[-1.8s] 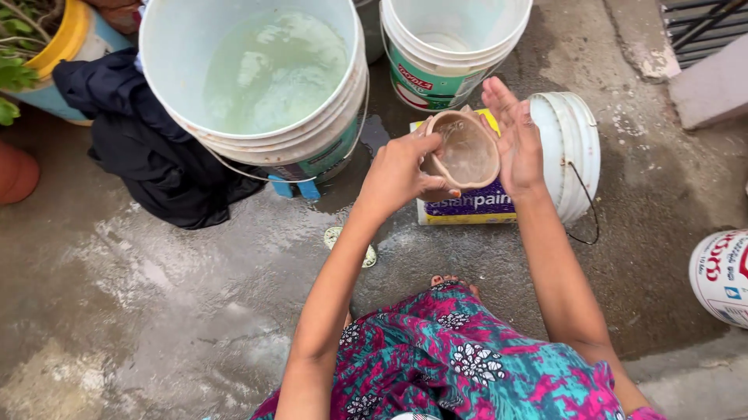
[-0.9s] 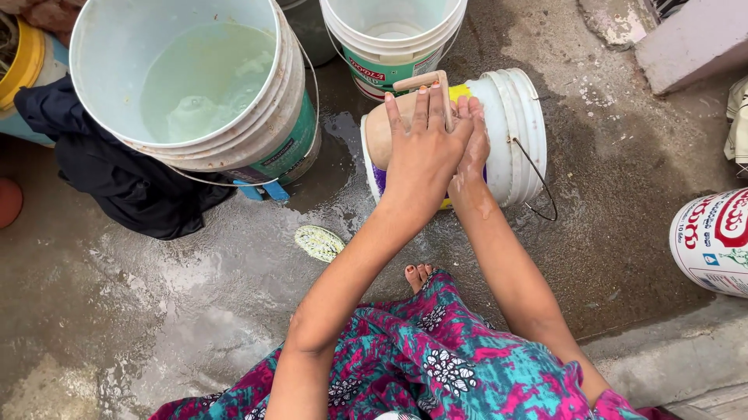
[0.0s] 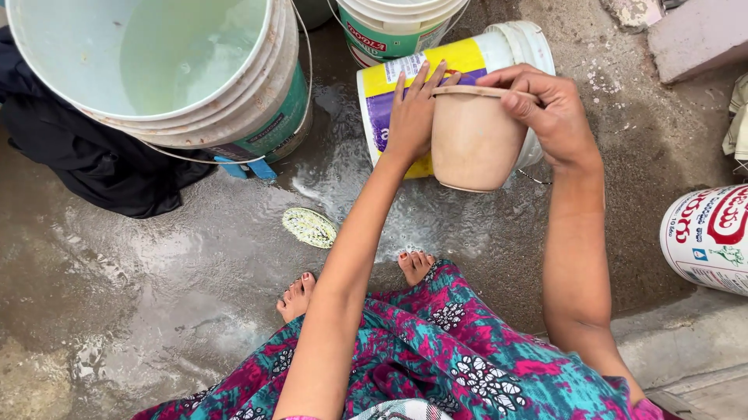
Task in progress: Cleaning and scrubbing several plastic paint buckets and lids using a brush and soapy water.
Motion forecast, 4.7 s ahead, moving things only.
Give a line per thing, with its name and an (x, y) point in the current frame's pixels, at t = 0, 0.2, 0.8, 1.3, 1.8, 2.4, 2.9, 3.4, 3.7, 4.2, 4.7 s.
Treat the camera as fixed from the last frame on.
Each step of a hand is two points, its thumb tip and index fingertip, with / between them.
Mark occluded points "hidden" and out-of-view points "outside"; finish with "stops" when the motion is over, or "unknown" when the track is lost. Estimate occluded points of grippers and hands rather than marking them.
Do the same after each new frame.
beige plastic mug: (477, 138) (480, 123) (539, 69) (534, 71) (572, 62) (583, 132) (581, 127) (554, 118) (465, 115) (538, 74) (313, 65)
yellow and purple Asian Paints bucket: (450, 99) (446, 97) (450, 108) (452, 112) (451, 100) (444, 105) (430, 155) (411, 157) (363, 164) (418, 135) (421, 156)
left hand: (451, 105)/(457, 71) (490, 110)/(505, 73) (484, 169)/(513, 152) (484, 171)/(507, 137) (387, 94)/(341, 95) (372, 186)/(347, 156) (388, 201)/(323, 179) (360, 213)/(327, 212) (305, 205)/(280, 217) (376, 215)/(342, 196) (308, 114)/(221, 41)
right hand: (503, 102)/(510, 115) (540, 75)/(522, 86) (607, 53)/(556, 39) (597, 64)/(549, 48) (643, 16)/(615, 12) (642, 80)/(595, 78) (647, 87)/(605, 81) (625, 85)/(568, 74) (518, 83)/(491, 82) (604, 61)/(578, 39) (327, 62)/(339, 45)

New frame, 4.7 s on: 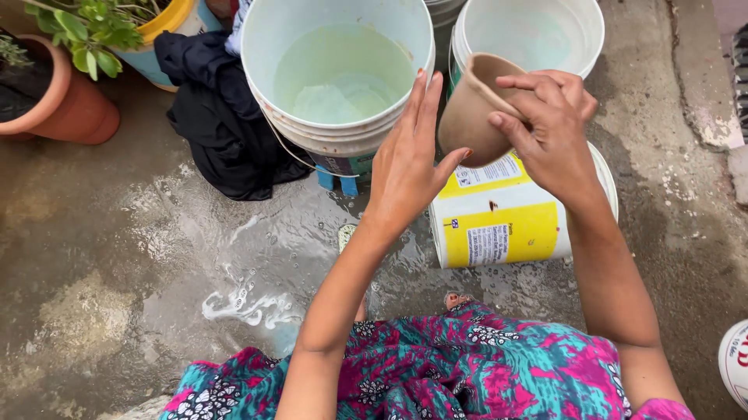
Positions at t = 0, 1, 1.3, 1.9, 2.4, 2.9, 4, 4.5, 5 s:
beige plastic mug: (477, 113) (350, 38) (386, 26) (491, 204) (533, 213) (486, 192) (584, 225) (448, 81) (344, 90)
yellow and purple Asian Paints bucket: (520, 208) (520, 208) (520, 208) (539, 220) (540, 213) (550, 214) (520, 197) (516, 199) (525, 185)
left hand: (464, 148)/(432, 78) (358, 40)/(335, 24) (391, 25)/(353, 13) (503, 229)/(476, 186) (561, 225)/(541, 174) (481, 201)/(459, 179) (525, 230)/(525, 191) (518, 238)/(521, 198) (500, 203)/(481, 167)
right hand: (494, 114)/(502, 104) (365, 38)/(367, 24) (448, 96)/(452, 53) (514, 197)/(518, 169) (499, 203)/(508, 169) (533, 199)/(524, 161) (634, 194)/(617, 182) (528, 56)/(507, 47) (547, 158)/(555, 138)

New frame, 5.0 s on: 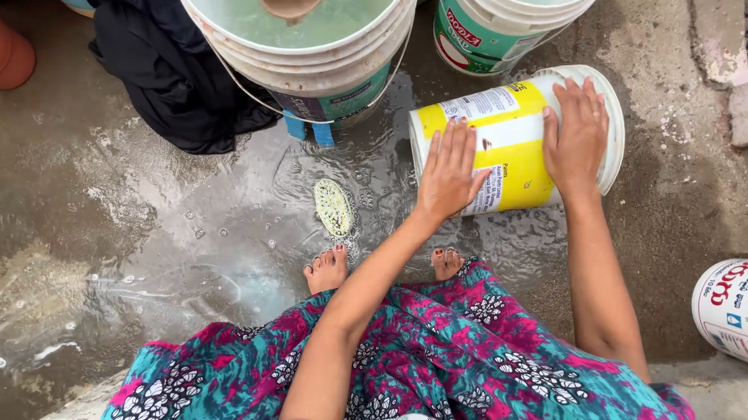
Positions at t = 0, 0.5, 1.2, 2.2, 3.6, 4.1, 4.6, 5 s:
yellow and purple Asian Paints bucket: (514, 144) (511, 171) (510, 192) (505, 178) (498, 157) stops
left hand: (487, 165)/(467, 125) (462, 144)/(456, 124) (433, 145)/(444, 145) (422, 192)/(408, 168) (518, 154)/(508, 117) (507, 148)/(506, 97) (451, 100)/(455, 77) (450, 96)/(456, 75)
right hand: (539, 113)/(547, 89) (482, 150)/(482, 125) (517, 172)/(514, 155) (577, 160)/(609, 143) (507, 142)/(517, 93) (540, 126)/(553, 83) (530, 115)/(551, 74) (530, 98)/(555, 60)

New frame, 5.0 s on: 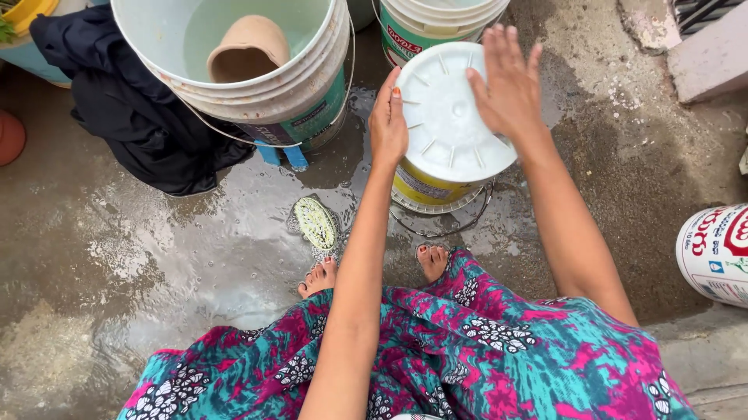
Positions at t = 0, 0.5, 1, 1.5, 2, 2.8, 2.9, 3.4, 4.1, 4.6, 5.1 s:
oval pale yellow scrub brush: (314, 223) (314, 223) (314, 223) (312, 223) (310, 223) (307, 207) (305, 208) (347, 247) (410, 207) (472, 115) (487, 133)
left hand: (394, 87)/(397, 66) (395, 88)/(400, 69) (400, 100)/(386, 74) (310, 206)/(289, 193) (303, 229)/(295, 225) (281, 234)/(299, 222) (282, 232)/(299, 219) (322, 221)/(318, 212) (363, 132)/(362, 108) (428, 89)/(413, 65) (419, 93)/(412, 70)
right hand: (467, 75)/(484, 36) (475, 80)/(498, 40) (425, 111)/(443, 66) (323, 209)/(310, 176) (323, 231)/(319, 204) (327, 236)/(318, 218) (331, 238)/(321, 218) (349, 263)/(330, 226) (415, 236)/(393, 180) (459, 147)/(470, 94) (474, 167)/(468, 117)

